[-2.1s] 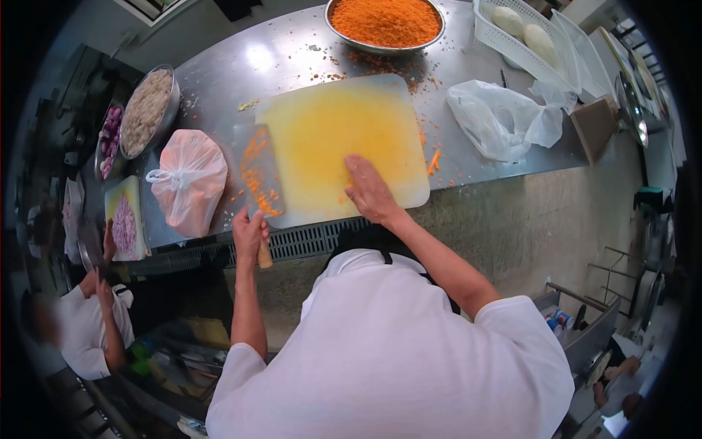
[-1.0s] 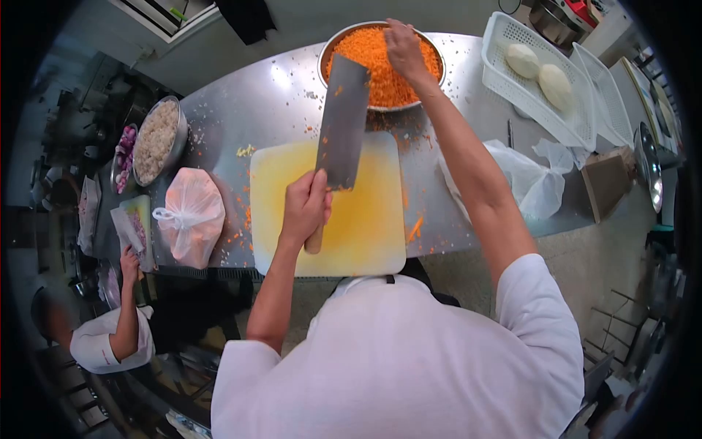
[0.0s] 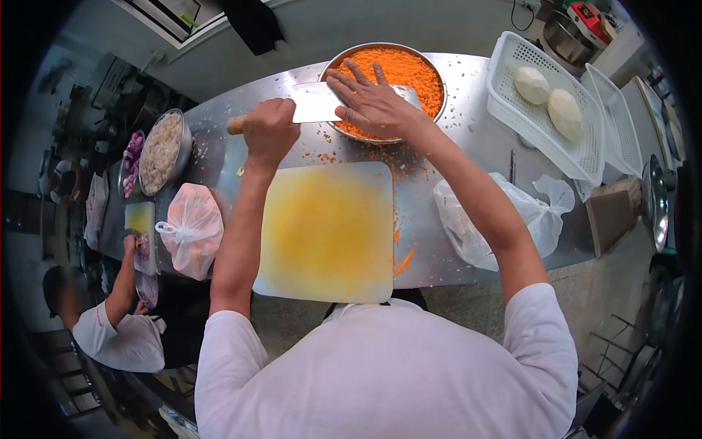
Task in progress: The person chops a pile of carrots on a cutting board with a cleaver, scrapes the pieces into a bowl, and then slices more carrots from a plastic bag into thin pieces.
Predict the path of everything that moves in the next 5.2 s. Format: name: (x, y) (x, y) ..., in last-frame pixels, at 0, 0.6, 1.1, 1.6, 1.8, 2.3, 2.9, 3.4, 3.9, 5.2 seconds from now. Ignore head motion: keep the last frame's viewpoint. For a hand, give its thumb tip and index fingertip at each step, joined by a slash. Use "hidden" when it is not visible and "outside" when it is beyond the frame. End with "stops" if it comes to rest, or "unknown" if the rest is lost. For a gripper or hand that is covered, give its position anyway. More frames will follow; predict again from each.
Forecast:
cleaver with wooden handle: (340, 103) (355, 84) (340, 97) (341, 187) (340, 205) (354, 240) (378, 319) (380, 331) (396, 317) (346, 248)
left hand: (294, 107)/(287, 114) (330, 131)/(323, 130) (321, 143)/(317, 144) (310, 220)/(306, 220) (309, 232)/(305, 229) (318, 260)/(314, 257) (334, 316)/(336, 313) (339, 327)/(338, 323) (356, 323)/(358, 320) (306, 262)/(308, 259)
right hand: (334, 110)/(334, 74) (439, 46)/(392, 36) (441, 91)/(422, 82) (400, 211)/(386, 200) (386, 243)/(374, 233) (385, 280)/(375, 268) (397, 389)/(397, 377) (401, 399)/(401, 388) (444, 375)/(439, 361) (422, 283)/(412, 274)

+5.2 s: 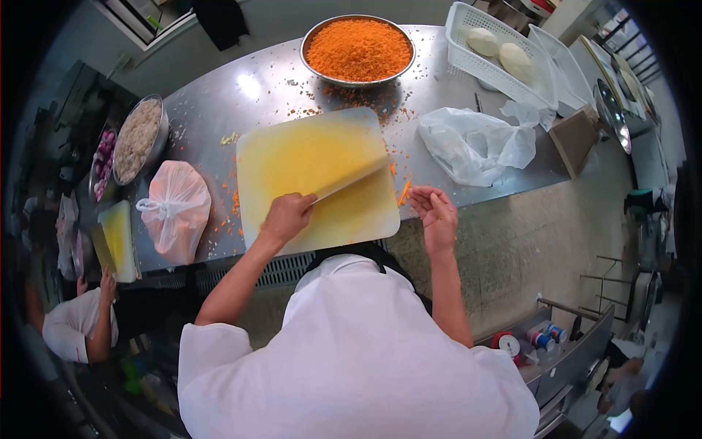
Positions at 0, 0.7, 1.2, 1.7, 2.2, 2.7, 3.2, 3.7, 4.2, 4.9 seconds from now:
cleaver with wooden handle: (349, 180) (323, 183) (279, 181) (276, 197) (275, 187) (278, 182) (284, 196) (277, 200) (297, 162) (423, 155)
plastic bag of carrots: (177, 211) (177, 211) (177, 211) (177, 211) (168, 210) (178, 210) (199, 181) (420, 126) (455, 137) (458, 138)
left hand: (310, 202)/(311, 199) (286, 204)/(288, 200) (264, 219)/(263, 222) (266, 235)/(261, 250) (263, 235)/(267, 237) (261, 232)/(265, 238) (268, 229)/(269, 239) (263, 226)/(266, 237) (286, 201)/(283, 205) (394, 189)/(397, 185)
right hand: (432, 190)/(421, 185) (427, 192)/(419, 186) (404, 189)/(404, 180) (362, 181)/(358, 172) (162, 225)/(156, 199) (172, 210)/(168, 201) (178, 165)/(178, 147) (430, 85)/(452, 77) (471, 128)/(477, 126) (486, 122)/(489, 120)

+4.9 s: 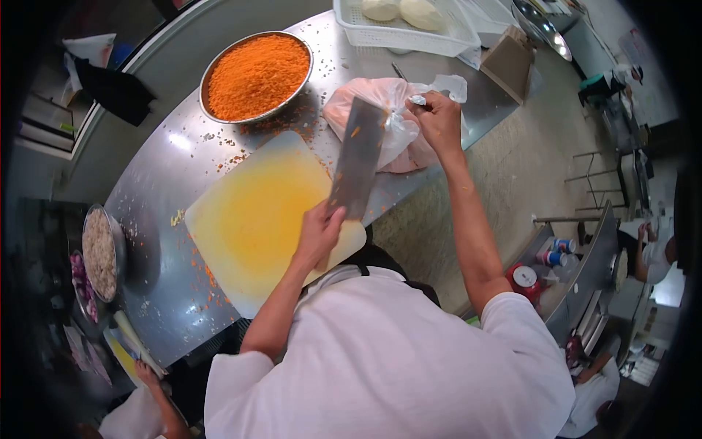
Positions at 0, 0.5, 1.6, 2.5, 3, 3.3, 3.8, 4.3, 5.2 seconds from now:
cleaver with wooden handle: (358, 160) (326, 149) (298, 183) (367, 114) (288, 169) (261, 189) (187, 276) (193, 257) (209, 259)
peeled carrot: hidden hidden hidden hidden (406, 119) (386, 119) (405, 98) (253, 199) (248, 236)
left hand: (343, 208)/(344, 201) (319, 201)/(321, 199) (297, 223)/(298, 224) (363, 164)/(366, 161) (292, 215)/(294, 219) (275, 229)/(278, 237) (213, 298)/(219, 298) (207, 287)/(212, 291) (227, 294)/(221, 292)
right hand: (408, 100)/(411, 96) (426, 93)/(428, 89) (383, 121)/(384, 115) (421, 103)/(422, 96) (453, 107)/(449, 99) (383, 125)/(378, 116) (399, 110)/(393, 88) (252, 217)/(229, 213) (229, 228)/(227, 210)

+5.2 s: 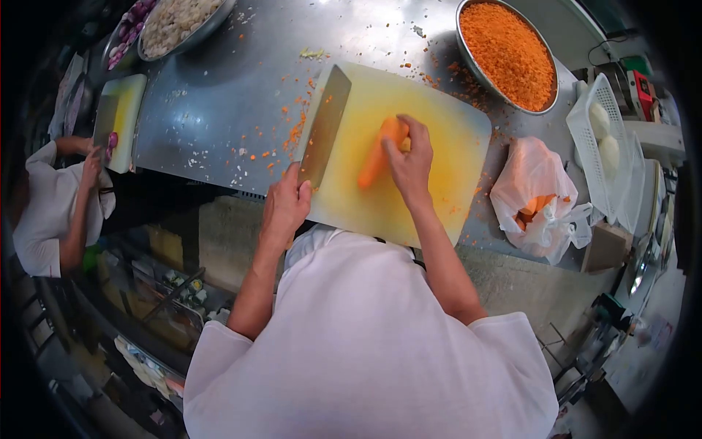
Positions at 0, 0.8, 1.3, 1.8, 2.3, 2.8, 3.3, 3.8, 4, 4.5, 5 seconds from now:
cleaver with wooden handle: (324, 130) (362, 145) (389, 108) (396, 105) (404, 102) (360, 130) (366, 141) (373, 136) (395, 111) stops
left hand: (307, 179)/(300, 169) (313, 204)/(316, 184) (349, 154)/(348, 138) (359, 151)/(357, 136) (357, 157)/(361, 140) (321, 179)/(319, 162) (316, 208)/(319, 192) (325, 202)/(329, 182) (358, 162)/(355, 145) (356, 163)/(357, 150) (358, 167)/(360, 152)
right hand: (386, 133)/(400, 116) (391, 130)/(391, 120) (391, 130)/(391, 120) (391, 130)/(393, 120) (390, 129)/(395, 118) (398, 121)/(411, 117) (393, 131)/(389, 121) (390, 133)/(388, 121) (391, 133)/(389, 121) (395, 132)/(393, 121) (394, 136)/(394, 130)

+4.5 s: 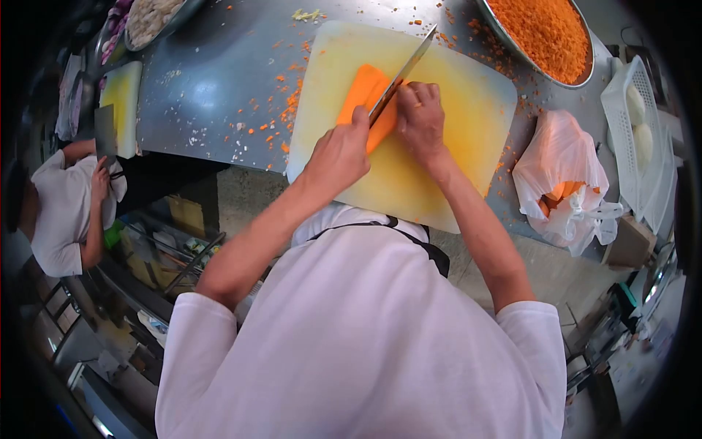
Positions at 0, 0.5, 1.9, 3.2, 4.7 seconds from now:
cleaver with wooden handle: (400, 77) (404, 78) (412, 78) (404, 92) (418, 96)
left hand: (357, 135)/(357, 121) (359, 140)/(360, 124) (368, 135)/(366, 119) (356, 157)/(353, 139) (369, 162)/(372, 138)
right hand: (403, 98)/(399, 86) (401, 103)/(401, 97) (401, 111)/(397, 98) (408, 113)/(404, 100) (418, 116)/(416, 103)

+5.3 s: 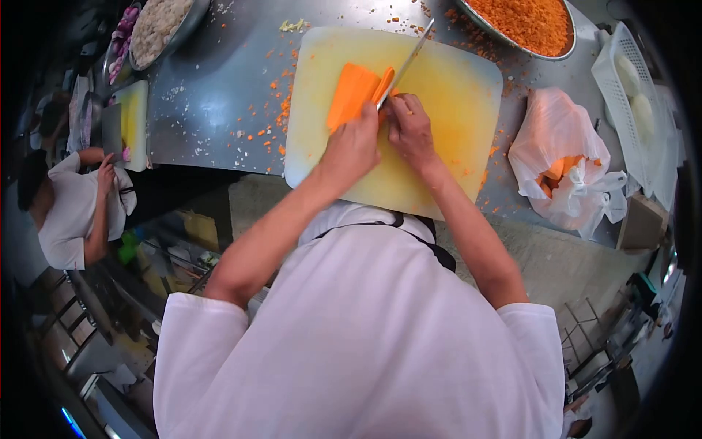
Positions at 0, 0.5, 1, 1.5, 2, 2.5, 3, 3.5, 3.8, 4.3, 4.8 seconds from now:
cleaver with wooden handle: (404, 67) (383, 96) (388, 79) (335, 170) (346, 163) (261, 104) (300, 102) (311, 109) (313, 113) (309, 103) (396, 131)
peeled carrot: hidden hidden hidden hidden hidden hidden hidden (560, 161) (616, 212) (431, 135) (408, 149)
left hand: (367, 126)/(365, 112) (341, 166)/(340, 147) (355, 129)/(349, 120) (274, 170)/(275, 163) (273, 153)/(279, 145) (228, 159)/(224, 153) (283, 149)/(282, 150) (306, 158)/(302, 161) (310, 161)/(307, 161) (307, 153)/(299, 151) (355, 178)/(354, 162)
right hand: (393, 111)/(390, 101) (396, 111)/(392, 100) (391, 106)/(392, 97) (397, 77)/(390, 52) (404, 84)/(397, 60) (356, 113)/(355, 81) (471, 132)/(474, 117) (549, 149)/(569, 159) (636, 230)/(652, 222) (444, 109)/(461, 102) (427, 131)/(428, 124)

